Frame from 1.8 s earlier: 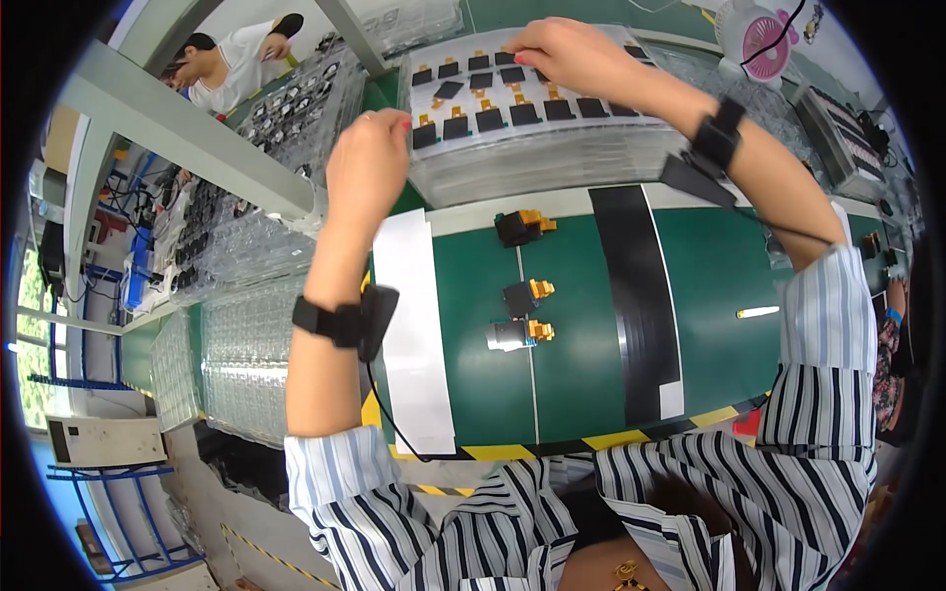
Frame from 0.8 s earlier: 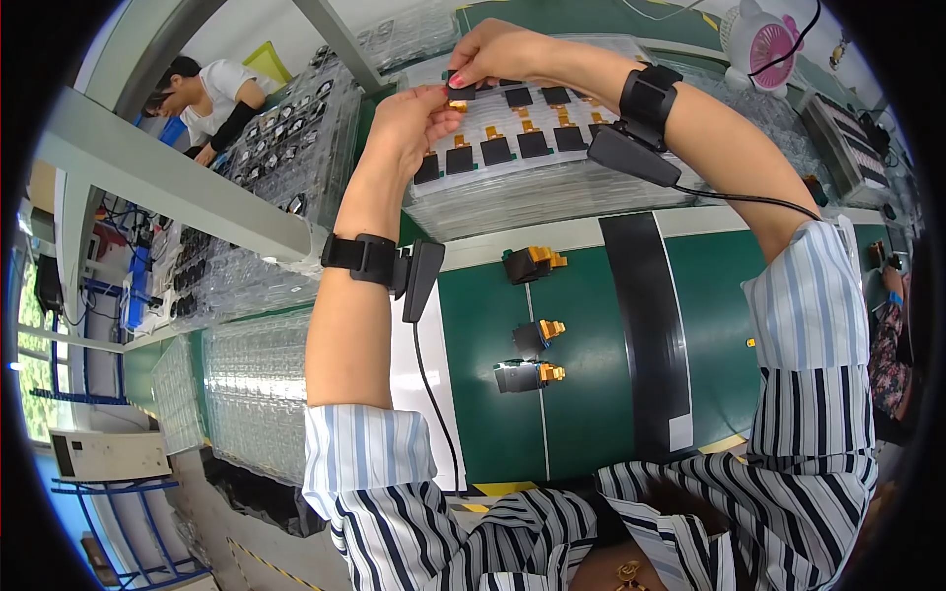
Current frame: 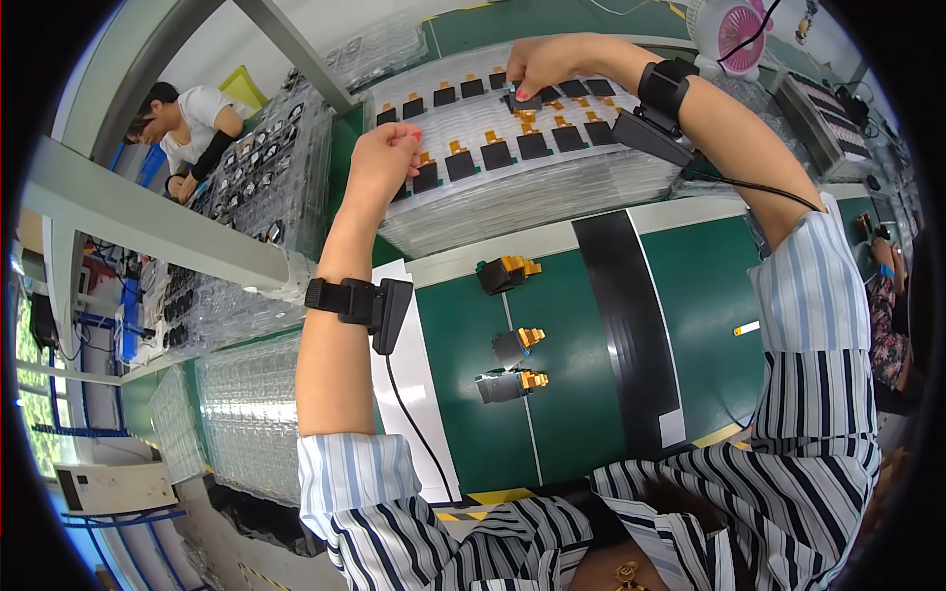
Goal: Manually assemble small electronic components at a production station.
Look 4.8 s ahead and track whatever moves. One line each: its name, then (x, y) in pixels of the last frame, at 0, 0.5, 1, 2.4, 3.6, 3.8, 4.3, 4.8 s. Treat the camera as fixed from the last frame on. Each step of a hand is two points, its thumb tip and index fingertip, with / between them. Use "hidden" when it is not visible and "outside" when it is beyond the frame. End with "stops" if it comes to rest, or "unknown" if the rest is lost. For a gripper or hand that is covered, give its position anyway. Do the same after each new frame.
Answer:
small stack of black display modules with orange flex cables: (523, 100) (550, 77) (587, 76) (612, 313) (589, 400) (589, 406) (595, 440) (557, 368)
left hand: (414, 138)/(421, 136) (413, 139)/(420, 136) (417, 139)/(422, 136) (607, 380)/(593, 312) (585, 402)/(580, 386) (588, 409)/(580, 393) (590, 423)/(596, 397) (566, 373)/(543, 354)
right hand: (522, 94)/(525, 90) (559, 72)/(559, 70) (587, 73)/(589, 69) (624, 324)/(613, 289) (611, 399)/(598, 381) (613, 402)/(597, 386) (621, 409)/(601, 415) (572, 365)/(552, 345)

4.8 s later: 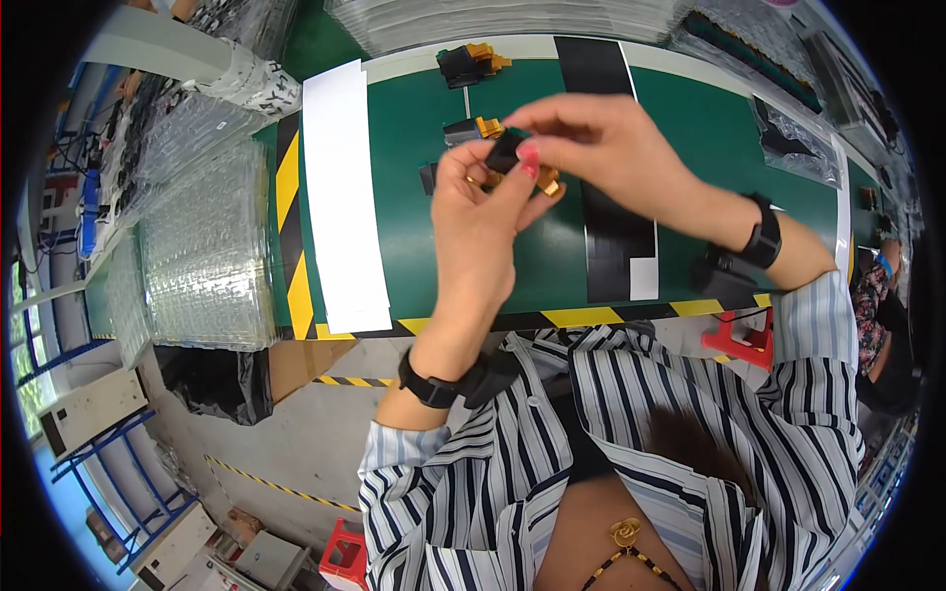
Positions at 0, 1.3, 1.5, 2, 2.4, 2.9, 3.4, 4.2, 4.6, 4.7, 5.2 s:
small stack of black display modules with orange flex cables: (514, 157) (463, 127) (462, 125) (463, 127) (462, 119) (466, 109) stops
single black display module with orange flex cable: hidden hidden hidden hidden hidden hidden hidden (414, 77) (416, 86) (412, 92) (424, 46)
left hand: (525, 159)/(499, 141) (445, 149)/(450, 87) (446, 150)/(452, 92) (448, 154)/(460, 98) (453, 149)/(463, 89) (462, 137)/(465, 86) (464, 134)/(466, 86) (433, 220)/(423, 121) (383, 102)/(409, 74) (383, 102)/(404, 79) (414, 59)/(410, 48)
right hand: (533, 146)/(511, 127) (480, 131)/(463, 114) (496, 151)/(465, 125) (486, 152)/(466, 119) (490, 145)/(466, 113) (490, 135)/(472, 102) (496, 125)/(486, 94) (539, 150)/(533, 122) (541, 61)/(532, 51) (553, 64)/(544, 56) (524, 72)/(512, 42)

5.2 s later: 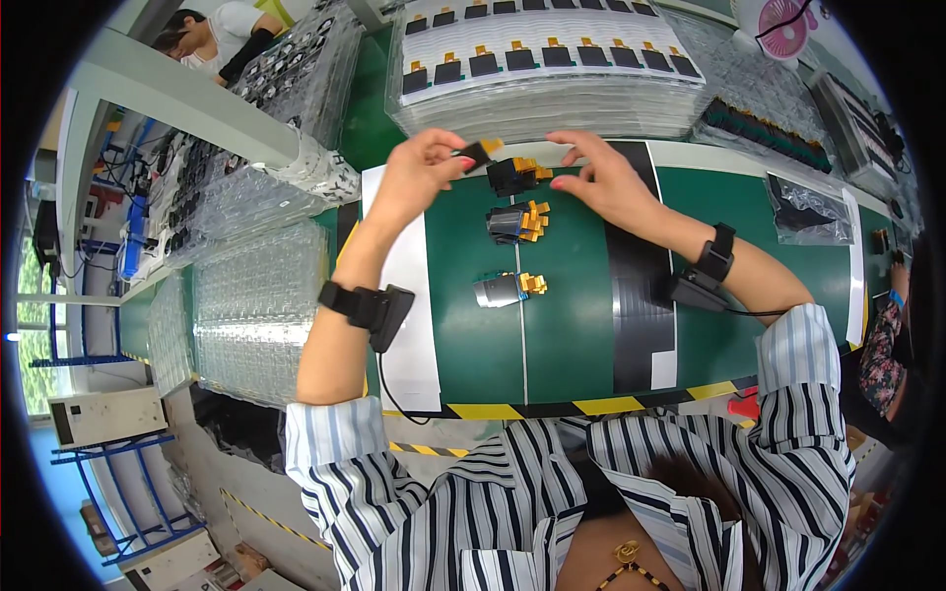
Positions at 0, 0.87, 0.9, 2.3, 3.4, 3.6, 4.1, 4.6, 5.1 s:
single black display module with orange flex cable: (475, 154) (513, 172) (513, 172) hidden hidden hidden hidden hidden hidden
left hand: (465, 163)/(460, 151) (507, 193)/(517, 138) (507, 193)/(518, 138) (509, 299)/(510, 250) (499, 306)/(499, 241) (502, 305)/(507, 240) (461, 276)/(452, 230) (390, 86)/(379, 88) (417, 69)/(406, 84)
right hand: (562, 179)/(552, 149) (531, 186)/(524, 144) (532, 187)/(525, 143) (535, 299)/(520, 262) (532, 294)/(520, 270) (533, 303)/(520, 277) (568, 239)/(561, 213) (523, 44)/(519, 41) (481, 73)/(491, 62)

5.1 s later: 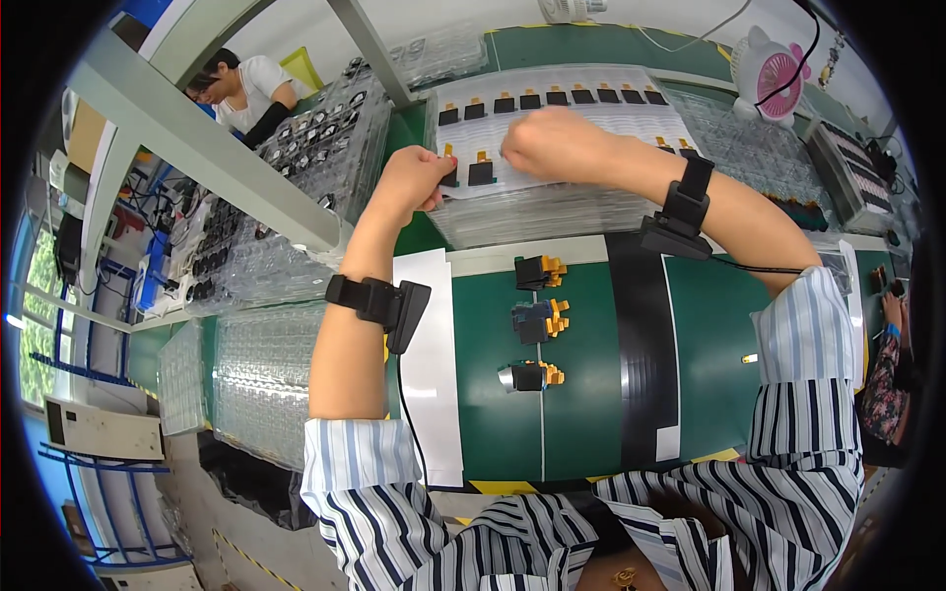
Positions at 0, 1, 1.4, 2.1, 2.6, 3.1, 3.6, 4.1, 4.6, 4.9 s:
thick stack of black display modules with orange flex cables: (446, 171) (454, 160) (458, 161) (459, 164) (453, 163) (469, 153) (498, 154) (486, 157) stops
left hand: (451, 161)/(440, 173) (443, 156)/(459, 152) (445, 156)/(462, 151) (446, 155)/(461, 150) (441, 158)/(456, 153) (448, 141)/(473, 140) (468, 135)/(497, 132) (468, 140)/(493, 139) stops
right hand: (511, 169)/(520, 158) (451, 123)/(459, 113) (481, 116)/(490, 109) (523, 93)/(526, 82) (557, 93)/(556, 80) (523, 110)/(515, 89) (555, 93)/(548, 71) (611, 86)/(616, 83) (635, 93)/(643, 92) (648, 84)/(648, 76)

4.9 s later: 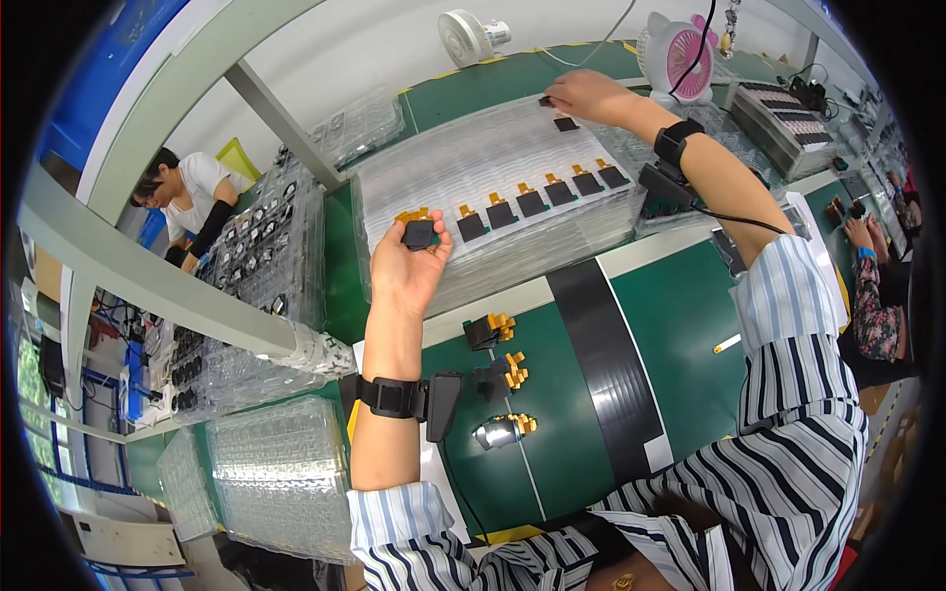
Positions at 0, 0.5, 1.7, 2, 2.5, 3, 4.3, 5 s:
thick stack of black display modules with orange flex cables: (420, 232) (413, 233) (405, 238) (406, 240) (407, 239) (406, 241) (403, 242) (490, 277)
left hand: (396, 222)/(421, 212) (392, 222)/(417, 212) (374, 234)/(400, 221) (374, 234)/(399, 222) (377, 235)/(400, 222) (373, 234)/(398, 223) (375, 234)/(397, 222) (451, 268)/(486, 258)
right hand: (555, 111)/(555, 102) (556, 117)/(554, 108) (504, 202)/(507, 193) (506, 212)/(509, 203) (536, 194)/(528, 180) (557, 191)/(539, 169) (566, 190)/(557, 170) (606, 178)/(603, 155)

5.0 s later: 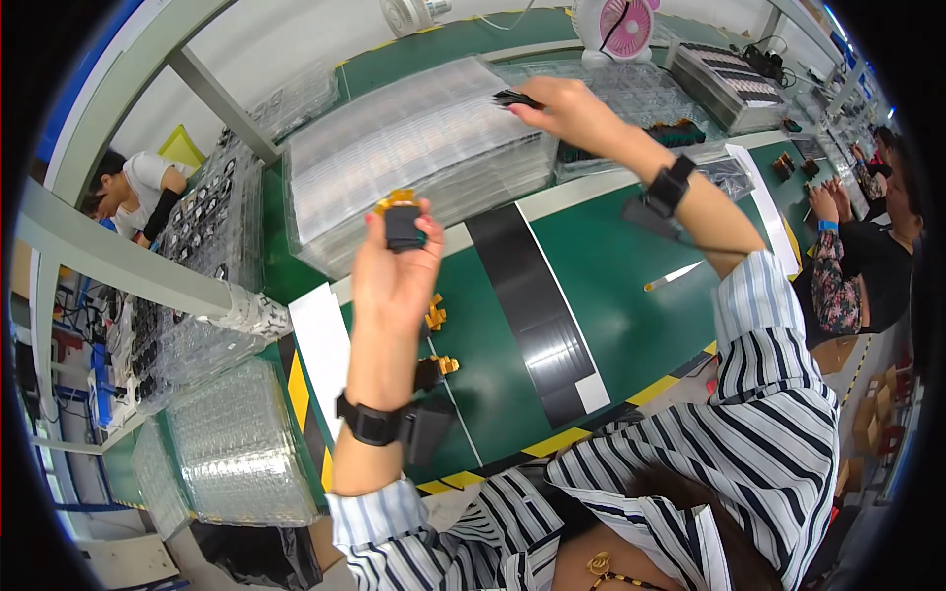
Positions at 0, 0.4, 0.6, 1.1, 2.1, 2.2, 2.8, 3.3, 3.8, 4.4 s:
thick stack of black display modules with orange flex cables: (402, 223) (527, 268) (565, 260) (586, 251) (586, 253) stops
left hand: (365, 218)/(397, 206) (493, 257)/(520, 245) (526, 245)/(559, 235) (576, 259)/(573, 241) (589, 279)/(580, 210) (587, 279)/(579, 210) stops
right hand: (514, 122)/(512, 101) (545, 285)/(541, 250) (572, 286)/(572, 243) (589, 267)/(589, 230) (612, 225)/(595, 213) (611, 226)/(592, 214) (600, 280)/(597, 256) (599, 268)/(588, 245) (593, 280)/(587, 239) (601, 269)/(592, 252)

